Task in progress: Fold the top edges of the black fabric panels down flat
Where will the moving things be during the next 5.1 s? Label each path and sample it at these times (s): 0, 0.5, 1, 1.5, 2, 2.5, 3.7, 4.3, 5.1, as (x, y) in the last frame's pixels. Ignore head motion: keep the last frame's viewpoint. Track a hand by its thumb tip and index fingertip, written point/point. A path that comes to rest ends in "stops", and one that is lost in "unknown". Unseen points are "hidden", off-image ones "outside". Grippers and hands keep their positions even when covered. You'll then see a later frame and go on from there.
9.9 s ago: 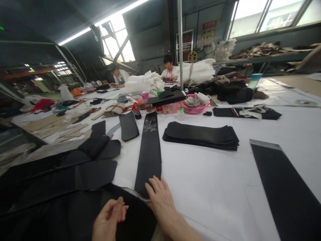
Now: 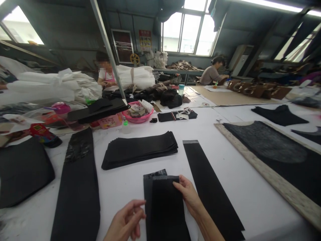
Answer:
black notched fabric panel with gray edge: (168, 210) (162, 211) (162, 209) (162, 206) (161, 205) stops
left hand: (145, 203)/(145, 198) (149, 186)/(147, 193) (144, 184)/(144, 192) stops
right hand: (174, 182)/(173, 181) (167, 179)/(170, 184) (167, 174)/(168, 179) stops

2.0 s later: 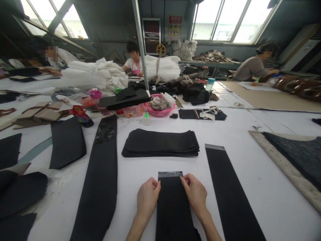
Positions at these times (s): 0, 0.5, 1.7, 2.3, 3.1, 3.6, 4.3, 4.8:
left hand: (158, 181)/(157, 190) (159, 181)/(158, 190) (159, 181)/(158, 190) (158, 181)/(158, 190) (158, 182)/(157, 190) (158, 182)/(157, 189) (165, 183)/(168, 181) (161, 176)/(167, 170)
right hand: (184, 177)/(185, 183) (184, 178)/(185, 183) (185, 177)/(185, 182) (185, 178)/(185, 182) (185, 177)/(185, 181) (184, 176)/(186, 180) (176, 174)/(175, 171) (173, 173)/(172, 172)

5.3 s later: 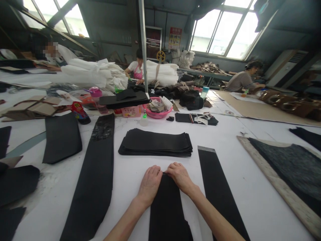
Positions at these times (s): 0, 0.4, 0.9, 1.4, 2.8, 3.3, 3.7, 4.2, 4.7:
left hand: (159, 175)/(162, 173) (159, 176)/(163, 173) (160, 177)/(164, 174) (156, 176)/(161, 173) (154, 178)/(156, 173) (153, 176)/(162, 172) (155, 177)/(163, 173) (150, 177)/(157, 174) (151, 177)/(154, 173)
right hand: (167, 173)/(166, 175) (166, 175)/(166, 175) (167, 176)/(165, 176) (168, 175)/(167, 176) (180, 176)/(175, 175) (179, 173)/(175, 170) (172, 179)/(167, 173) (182, 178)/(176, 172) (168, 176)/(168, 173)

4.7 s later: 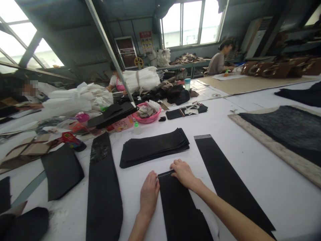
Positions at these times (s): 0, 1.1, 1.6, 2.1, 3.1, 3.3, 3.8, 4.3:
black fabric panel with glossy glued end: (180, 208) (185, 225) (174, 204) (182, 151) hidden hidden hidden hidden
black notched fabric panel with gray edge: (180, 209) (187, 226) (174, 204) (176, 147) (152, 145) stops
black fabric panel with glossy glued end: (104, 187) (104, 187) (104, 187) (104, 187) (104, 187) (104, 187) (94, 190) (102, 193)
left hand: (156, 180)/(158, 175) (175, 210)/(180, 208) (169, 206)/(163, 185) (150, 192)/(146, 178) (122, 213)/(118, 198) outside/(115, 220) outside/(113, 225) (109, 222)/(114, 209)
right hand: (172, 174)/(171, 171) (193, 185)/(193, 183) (194, 160)/(190, 157) (191, 113)/(193, 112) (199, 166)/(198, 165) (198, 176)/(197, 173) (131, 213)/(132, 220) (133, 212)/(133, 210)

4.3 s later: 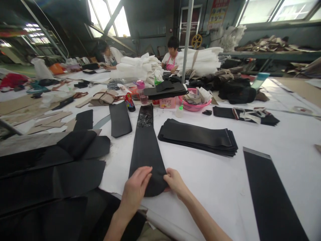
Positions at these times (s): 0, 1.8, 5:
black fabric panel with glossy glued end: (147, 151) (207, 195) (224, 209)
black notched fabric panel with gray edge: (271, 193) (271, 193) (310, 224)
left hand: (150, 175)/(153, 168) (184, 197)/(194, 189) (268, 225)/(282, 203)
right hand: (164, 179)/(164, 178) (216, 205)/(208, 214) outside

